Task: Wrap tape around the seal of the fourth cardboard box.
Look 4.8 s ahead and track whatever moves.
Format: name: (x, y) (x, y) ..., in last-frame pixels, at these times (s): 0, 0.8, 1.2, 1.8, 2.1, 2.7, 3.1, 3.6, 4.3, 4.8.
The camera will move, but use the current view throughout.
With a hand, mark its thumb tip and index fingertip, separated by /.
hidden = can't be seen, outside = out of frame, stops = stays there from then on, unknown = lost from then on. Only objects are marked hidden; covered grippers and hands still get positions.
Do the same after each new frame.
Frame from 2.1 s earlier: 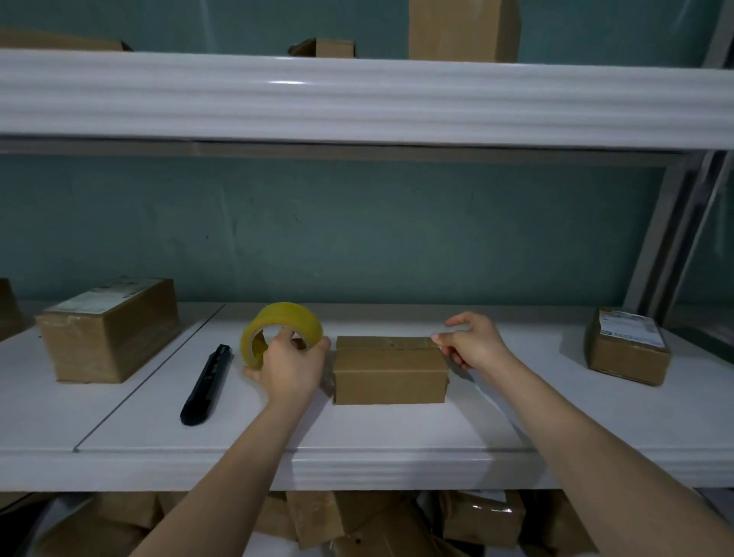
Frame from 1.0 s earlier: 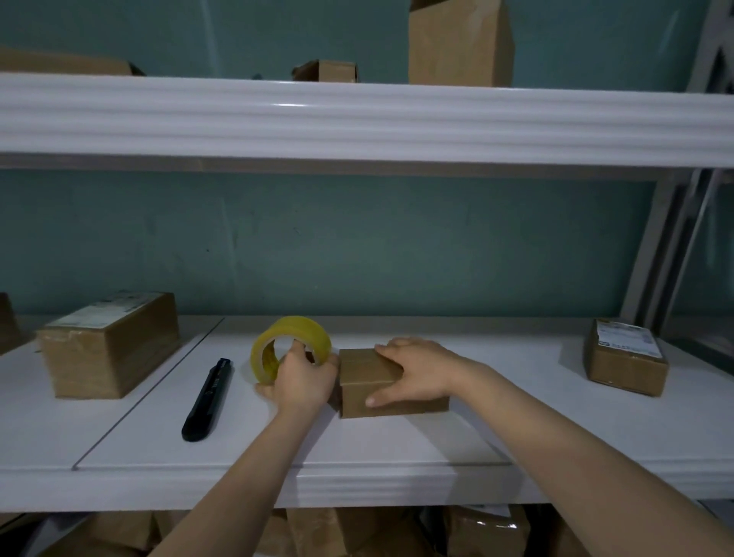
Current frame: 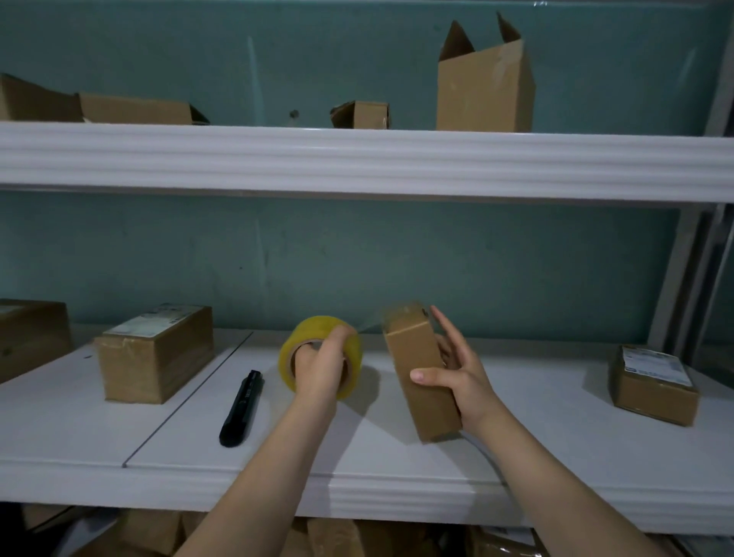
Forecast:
small brown cardboard box: (422, 373) (432, 390) (437, 388) (428, 361) (431, 368) (430, 404) (430, 404) (427, 407) (428, 384) (422, 389)
yellow tape roll: (320, 357) (354, 360) (361, 370) (308, 357) (316, 361) (327, 370) (328, 370) (328, 371) (325, 352) (339, 355)
left hand: (352, 325)/(348, 340) (398, 349)/(395, 363) (364, 325)/(345, 336) (348, 327)/(331, 341) (355, 335)/(341, 347) (364, 368)/(354, 387) (367, 369)/(355, 385) (365, 366)/(348, 376) (355, 322)/(346, 341) (388, 317)/(367, 344)
right hand: (409, 383)/(424, 309) (411, 301)/(426, 333) (412, 327)/(431, 335) (453, 318)/(443, 332) (459, 327)/(447, 340) (424, 367)/(427, 343) (379, 401)/(394, 362) (375, 437)/(368, 366) (413, 364)/(420, 321) (404, 363)/(392, 311)

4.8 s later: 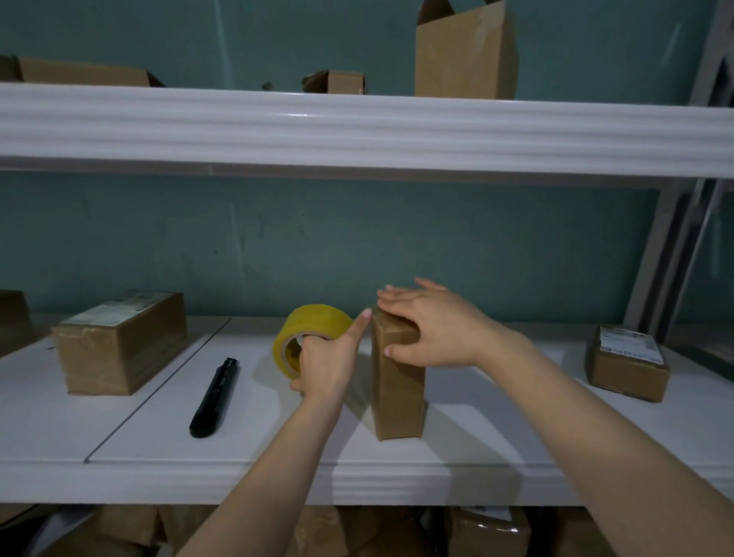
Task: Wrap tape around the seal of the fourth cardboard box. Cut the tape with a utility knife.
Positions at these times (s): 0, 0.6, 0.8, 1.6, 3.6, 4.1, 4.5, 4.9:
small brown cardboard box: (399, 373) (385, 368) (381, 359) (400, 380) (365, 388) stops
yellow tape roll: (314, 341) (318, 332) (300, 328) (280, 360) (299, 364) (299, 361) stops
black utility knife: (214, 397) (214, 397) (214, 397) (214, 397) (214, 397) (250, 346) (281, 301) (393, 357)
left hand: (364, 301)/(345, 329) (332, 290)/(329, 312) (315, 277)/(324, 304) (317, 354)/(309, 354) (325, 366)/(308, 349) unknown
right hand: (380, 347)/(368, 295) (374, 370)/(363, 292) (379, 363)/(385, 293) (410, 389)/(426, 354) (236, 311)/(241, 313) unknown

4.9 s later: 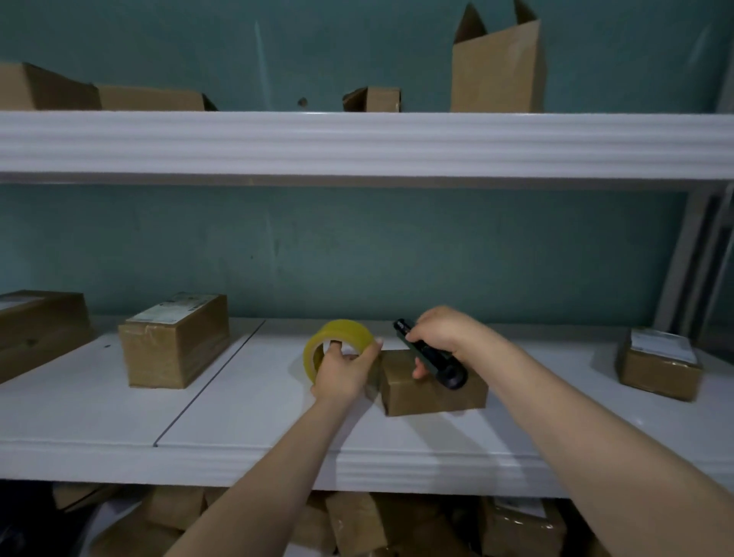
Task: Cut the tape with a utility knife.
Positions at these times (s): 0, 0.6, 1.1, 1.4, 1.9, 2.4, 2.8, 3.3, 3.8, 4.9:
yellow tape roll: (341, 353) (324, 353) (322, 352) (321, 350) (296, 342) (323, 320) (346, 313) (369, 319) (364, 329) (376, 342)
black utility knife: (430, 354) (403, 365) (391, 357) (392, 348) (404, 339) (518, 388) (561, 405) stops
left hand: (385, 334)/(350, 345) (350, 329)/(341, 356) (350, 332)/(334, 365) (349, 331)/(335, 362) (318, 314)/(318, 333) (331, 296)/(333, 316) (351, 287)/(359, 300) (385, 298)/(380, 320) (395, 320)/(391, 336) (417, 347)/(404, 355)
right hand: (411, 336)/(417, 346) (385, 353)/(387, 362) (380, 348)/(388, 354) (378, 347)/(385, 351) (383, 336)/(381, 341) (503, 361)/(503, 375) (481, 329)/(486, 349) (413, 298)/(405, 352) (398, 330)/(403, 334) (412, 358)/(415, 355)

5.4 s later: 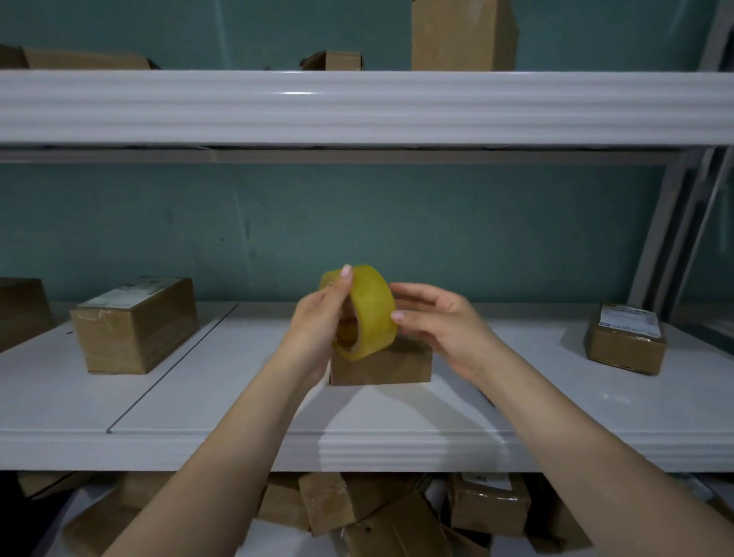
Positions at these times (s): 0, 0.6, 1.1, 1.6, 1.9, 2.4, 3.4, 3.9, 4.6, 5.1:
yellow tape roll: (359, 312) (391, 309) (401, 312) (408, 316) (412, 317) (418, 315) (425, 328) (419, 328) (425, 331) (426, 333)
left hand: (351, 269)/(374, 293) (384, 308)/(399, 299) (397, 310)/(399, 318) (410, 310)/(405, 321) (411, 319)/(412, 326) (422, 320)/(419, 324) (424, 330)/(428, 339) (431, 331)/(417, 339) (441, 335)/(428, 341) (444, 333)/(428, 341)
right hand: (388, 318)/(384, 289) (408, 305)/(401, 289) (418, 307)/(410, 291) (419, 314)/(415, 293) (423, 311)/(422, 296) (424, 311)/(427, 293) (436, 320)/(436, 306) (437, 331)/(432, 308) (446, 329)/(435, 309) (448, 335)/(436, 311)

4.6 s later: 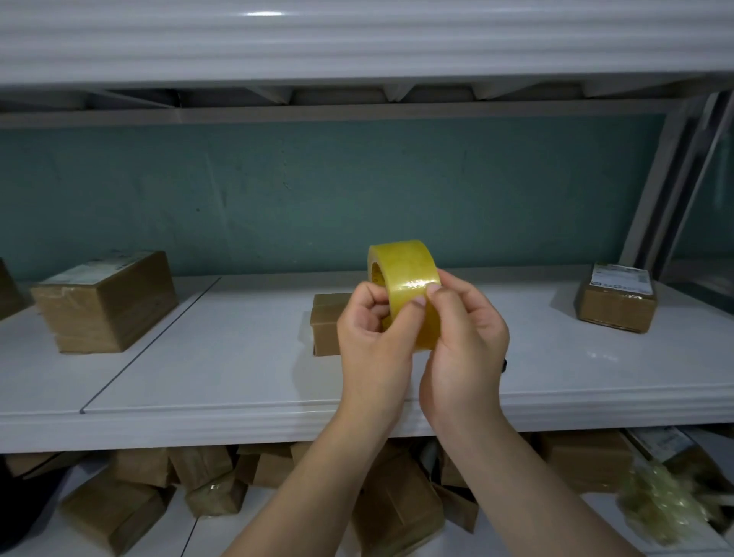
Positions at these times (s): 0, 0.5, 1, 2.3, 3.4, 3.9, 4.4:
yellow tape roll: (405, 294) (406, 296) (397, 297) (416, 304) (431, 340) (429, 345) (423, 330)
left hand: (422, 297)/(409, 304) (426, 296)/(408, 305) (406, 288)/(394, 296) (425, 288)/(414, 309) (430, 303)/(418, 315) (379, 351)/(397, 330) (405, 312)/(391, 308)
right hand: (428, 290)/(416, 271) (430, 297)/(417, 272) (420, 294)/(405, 273) (440, 299)/(429, 284) (439, 310)/(434, 290) (431, 323)/(420, 290) (419, 305)/(406, 287)

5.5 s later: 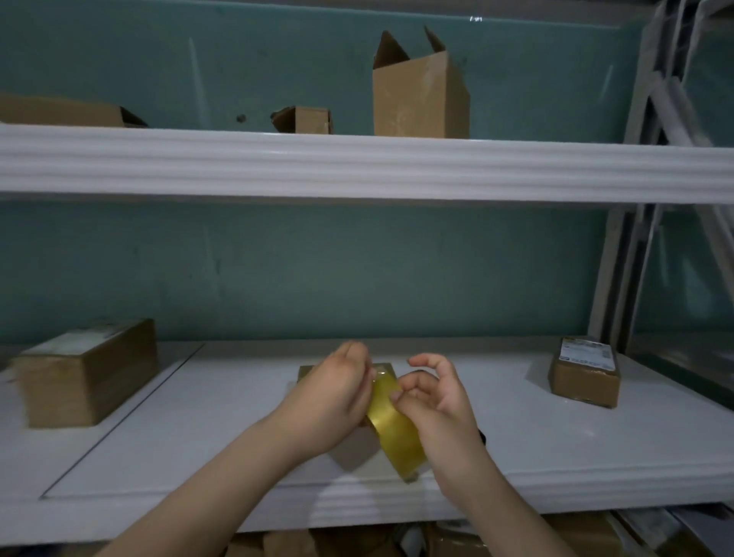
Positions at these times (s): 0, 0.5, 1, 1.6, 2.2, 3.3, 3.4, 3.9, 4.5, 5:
yellow tape roll: (397, 425) (395, 445) (383, 433) (406, 429) (419, 405) (427, 419) (442, 402) (502, 384) (511, 393) (541, 393)
left hand: (377, 366)/(365, 376) (361, 366)/(354, 381) (322, 355)/(321, 370) (283, 411)/(291, 423) (412, 460)/(388, 437) (329, 421)/(341, 407) (330, 420)/(343, 410) (380, 425)/(396, 422) (439, 412)/(453, 401) (443, 369)/(449, 358)
right hand: (386, 395)/(400, 365) (375, 383)/(372, 388) (379, 398)/(375, 379) (405, 458)/(410, 446) (402, 444)/(409, 436) (425, 421)/(422, 416) (448, 401)/(443, 396) (490, 382)/(492, 380) (482, 390)/(495, 396) (564, 342)/(556, 321)

